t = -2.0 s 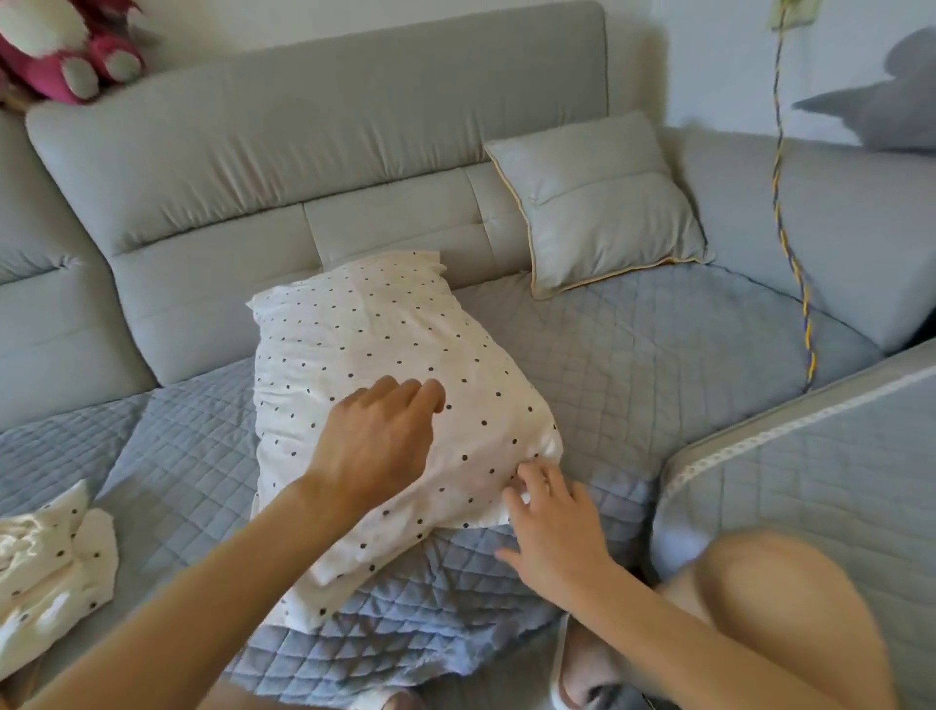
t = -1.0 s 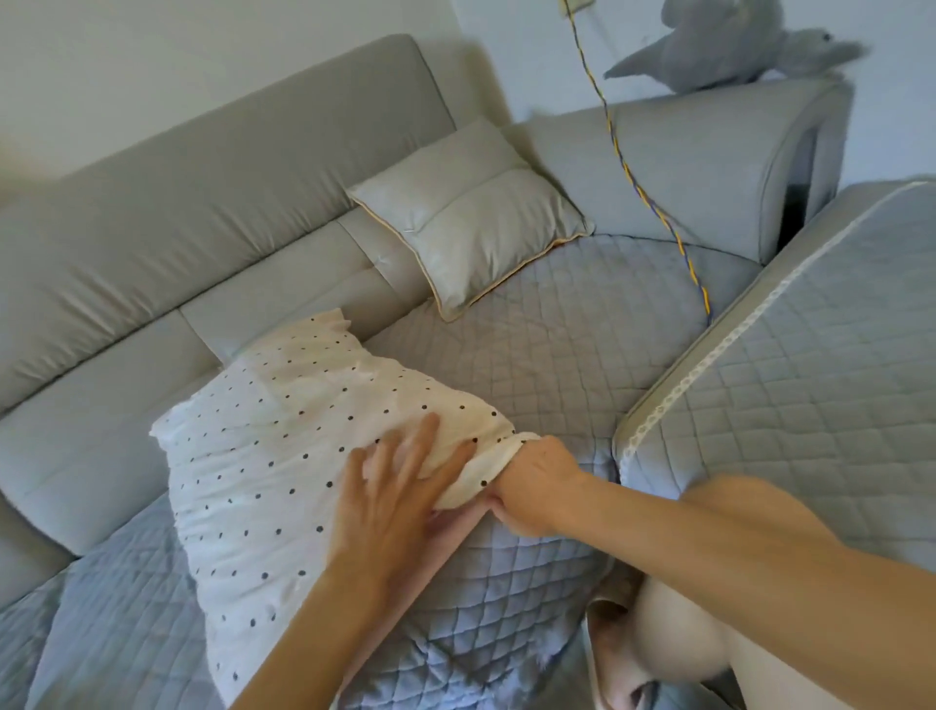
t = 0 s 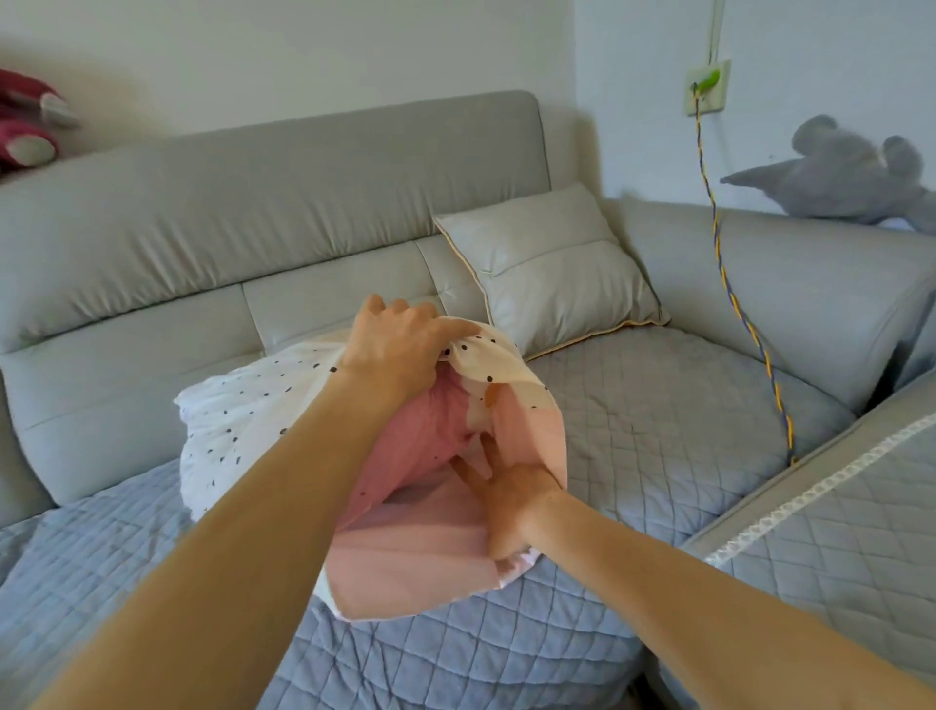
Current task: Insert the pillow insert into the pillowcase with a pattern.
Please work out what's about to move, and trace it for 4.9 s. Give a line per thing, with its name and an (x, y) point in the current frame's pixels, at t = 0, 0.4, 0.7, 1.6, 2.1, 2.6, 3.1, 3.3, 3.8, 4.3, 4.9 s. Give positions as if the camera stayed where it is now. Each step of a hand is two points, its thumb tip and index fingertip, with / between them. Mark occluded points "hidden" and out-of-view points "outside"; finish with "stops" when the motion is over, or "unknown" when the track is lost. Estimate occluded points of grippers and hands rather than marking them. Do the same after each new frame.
pillow in pink and white polka-dot pillowcase: (373, 454) (379, 463) (371, 492) (378, 514) (389, 484) (399, 491) (395, 493) (400, 504) (395, 542) (383, 566) (354, 562)
left hand: (440, 333)/(484, 307) (469, 369)/(503, 335) (532, 473)/(534, 428) (524, 446)/(513, 477) (597, 453)/(515, 423) (537, 513)/(522, 455) (541, 468)/(519, 446) (569, 497)/(536, 458) outside/(398, 604) (403, 694)/(385, 578) (183, 669)/(207, 658)
right hand: (498, 545)/(443, 449) (510, 510)/(507, 489) (607, 549)/(605, 534) (497, 585)/(484, 580) (662, 540)/(634, 509) (681, 506)/(643, 493) (607, 512)/(614, 521) (633, 612)/(636, 592) outside outside (372, 665)/(386, 665)

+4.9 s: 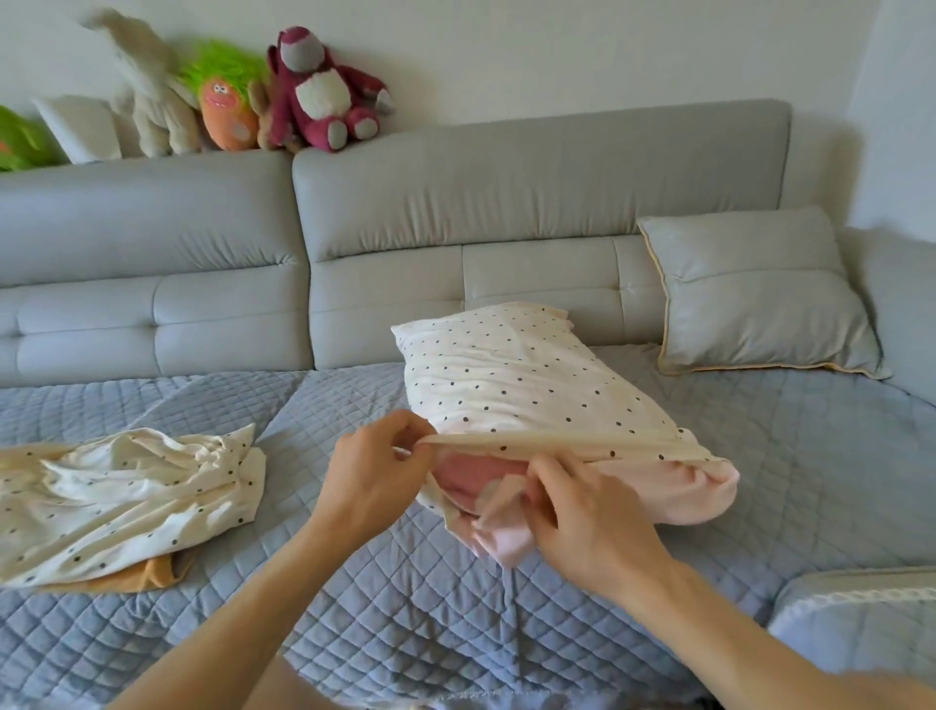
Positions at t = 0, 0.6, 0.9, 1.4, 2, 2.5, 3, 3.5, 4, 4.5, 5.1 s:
pillow in pink and white polka-dot pillowcase: (534, 425) (536, 431) (528, 432) (526, 423) (530, 433) (525, 440) (510, 432) (508, 436) (506, 408) (496, 442) (491, 432)
left hand: (426, 445)/(438, 445) (455, 525)/(461, 484) (488, 502)/(491, 519) (452, 425)/(460, 432) (421, 505)/(445, 483) (436, 519)/(421, 519) (390, 470)/(387, 477) (391, 479)/(392, 482) (362, 406)/(363, 420) (413, 533)/(391, 514) (345, 441)/(366, 458)
right hand: (525, 494)/(535, 495) (481, 539)/(490, 555) (445, 556)/(429, 556) (517, 469)/(505, 457) (528, 537)/(530, 519) (523, 459)/(525, 459) (560, 456)/(566, 466) (654, 484)/(638, 465) (629, 394)/(636, 404) (613, 466)/(609, 446) (407, 487)/(406, 465)

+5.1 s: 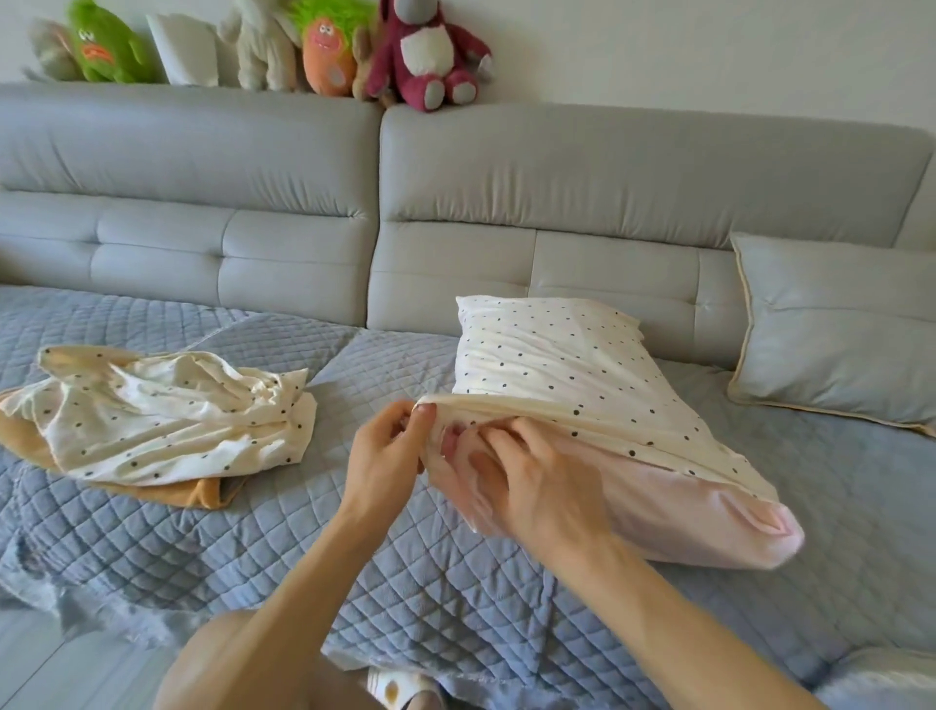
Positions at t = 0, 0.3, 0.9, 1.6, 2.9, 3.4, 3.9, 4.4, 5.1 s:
pillow in pink and white polka-dot pillowcase: (578, 425) (584, 433) (593, 433) (588, 426) (595, 430) (601, 425) (602, 440) (615, 451) (590, 497)
left hand: (424, 403)/(442, 425) (451, 399)/(436, 432) (468, 440)/(469, 437) (460, 474)/(456, 473) (409, 456)/(455, 464) (443, 432)/(486, 380) (389, 551)/(475, 498) (454, 537)/(487, 521) (391, 580)/(406, 556)
right hand: (478, 464)/(479, 440) (486, 464)/(485, 451) (497, 444)/(503, 447) (466, 465)/(453, 460) (485, 498)/(487, 513) (622, 443)/(605, 433) (790, 514)/(775, 511) (818, 544)/(878, 547) (737, 593)/(738, 584)

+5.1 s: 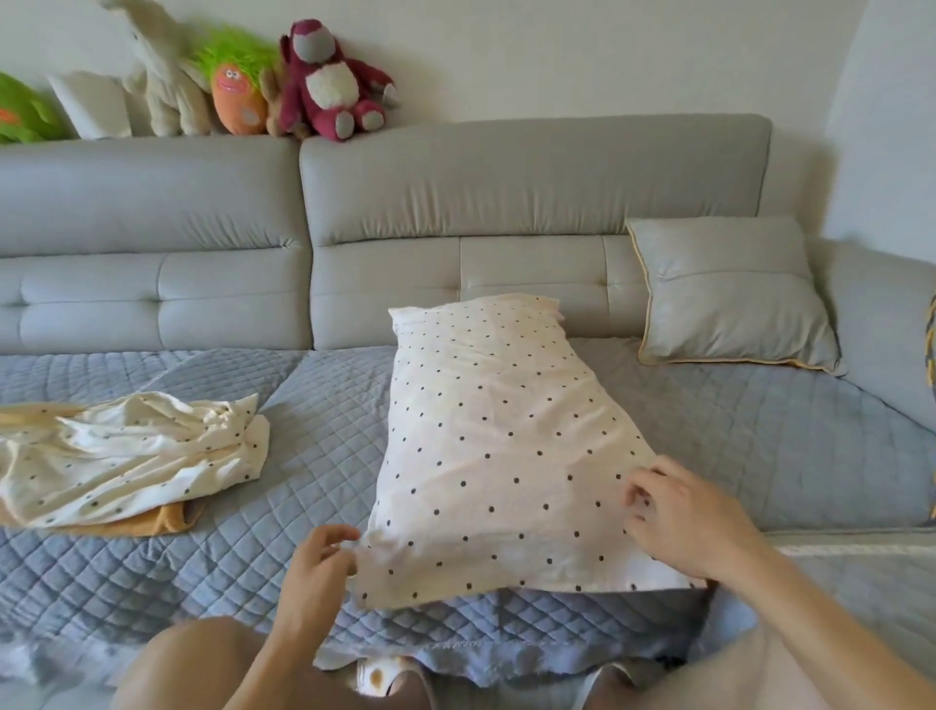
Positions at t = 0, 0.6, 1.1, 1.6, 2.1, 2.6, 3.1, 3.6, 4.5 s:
pillow in pink and white polka-dot pillowcase: (505, 454) (504, 407) (515, 466) (513, 457) (554, 420) (562, 363) (526, 329) (480, 439) (523, 389)
left hand: (347, 555)/(359, 533) (403, 477)/(407, 506) (426, 590)/(410, 650) (436, 498)/(430, 504) (531, 352)/(519, 337) (485, 299)/(468, 292) (420, 312)/(448, 333) (403, 412)/(347, 388) (455, 322)/(464, 329)
right hand: (622, 505)/(623, 499) (519, 477)/(510, 385) (624, 568)/(595, 560) (601, 460)/(597, 467) (705, 401)/(713, 441) (664, 195)/(674, 212) (500, 382)/(537, 396) (530, 372)/(546, 368) (610, 335)/(597, 344)

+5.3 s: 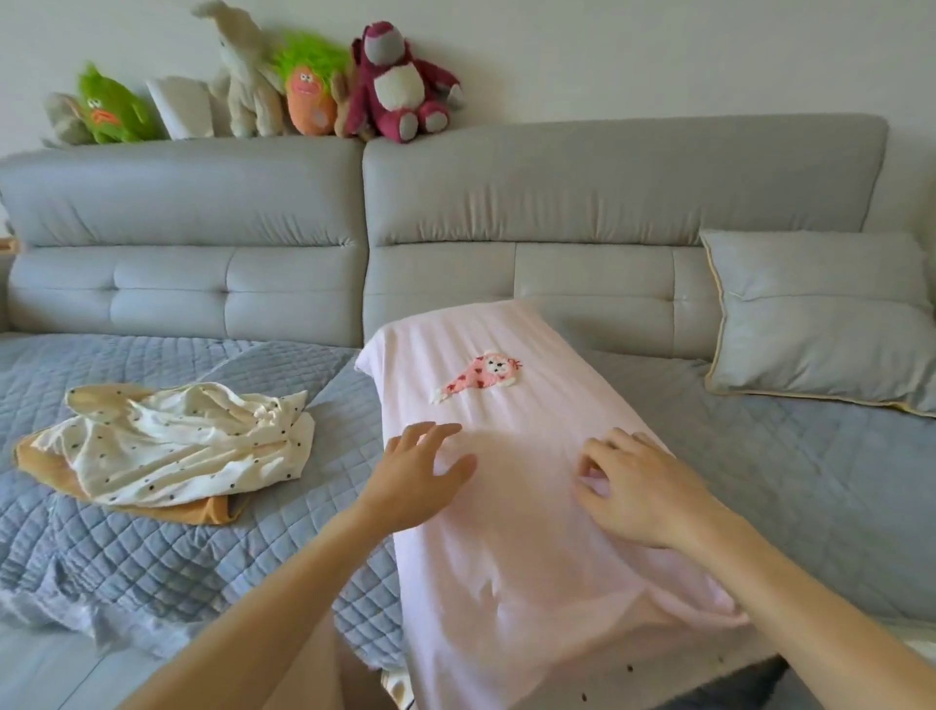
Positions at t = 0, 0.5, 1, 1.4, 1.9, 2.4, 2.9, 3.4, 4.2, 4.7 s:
pillow in pink and white polka-dot pillowcase: (534, 505) (473, 375) (460, 356) (459, 349) (487, 363) (483, 363) (495, 361) (485, 361) (500, 363) (491, 367)
left hand: (472, 457)/(462, 425) (363, 341)/(372, 368) (359, 323)/(357, 343) (399, 321)/(386, 326) (420, 366)/(409, 366) (415, 348)/(412, 356) (422, 309)/(410, 309) (409, 333)/(414, 336) (375, 350)/(373, 342) (389, 338)/(380, 340)
right hand: (577, 482)/(582, 478) (414, 346)/(420, 331) (407, 312)/(408, 318) (424, 287)/(424, 292) (444, 316)/(440, 314) (439, 309)/(439, 313) (474, 289)/(467, 299) (415, 328)/(407, 330) (418, 340)/(414, 338) (418, 334)/(409, 337)

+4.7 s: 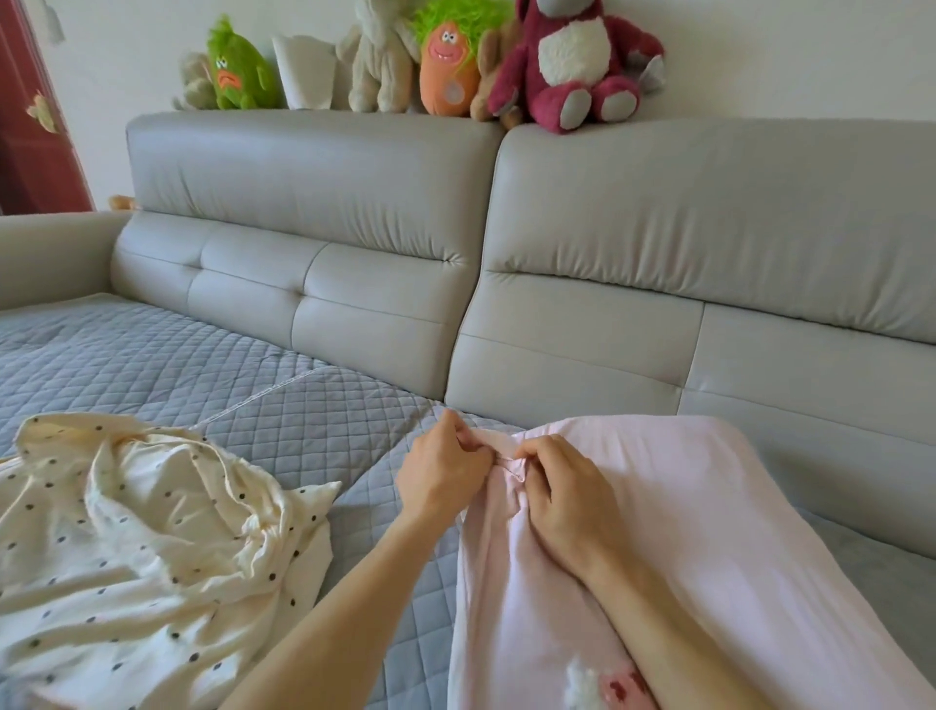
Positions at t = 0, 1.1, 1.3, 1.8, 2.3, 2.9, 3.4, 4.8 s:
pillow in pink and white polka-dot pillowcase: (665, 571) (630, 541) (629, 537) (636, 553) (655, 568) (665, 578) (650, 586) outside
left hand: (478, 441)/(464, 442) (471, 456)/(452, 435) (432, 460)/(427, 456) (483, 453)/(483, 467) (513, 489)/(512, 510) (459, 470)/(457, 463) (506, 450)/(478, 461) (632, 700)/(594, 610)
right hand: (533, 464)/(514, 461) (499, 461)/(478, 432) (504, 449)/(500, 448) (523, 441)/(513, 443) (540, 458)/(536, 476) (519, 471)/(515, 481) (545, 462)/(541, 481) outside

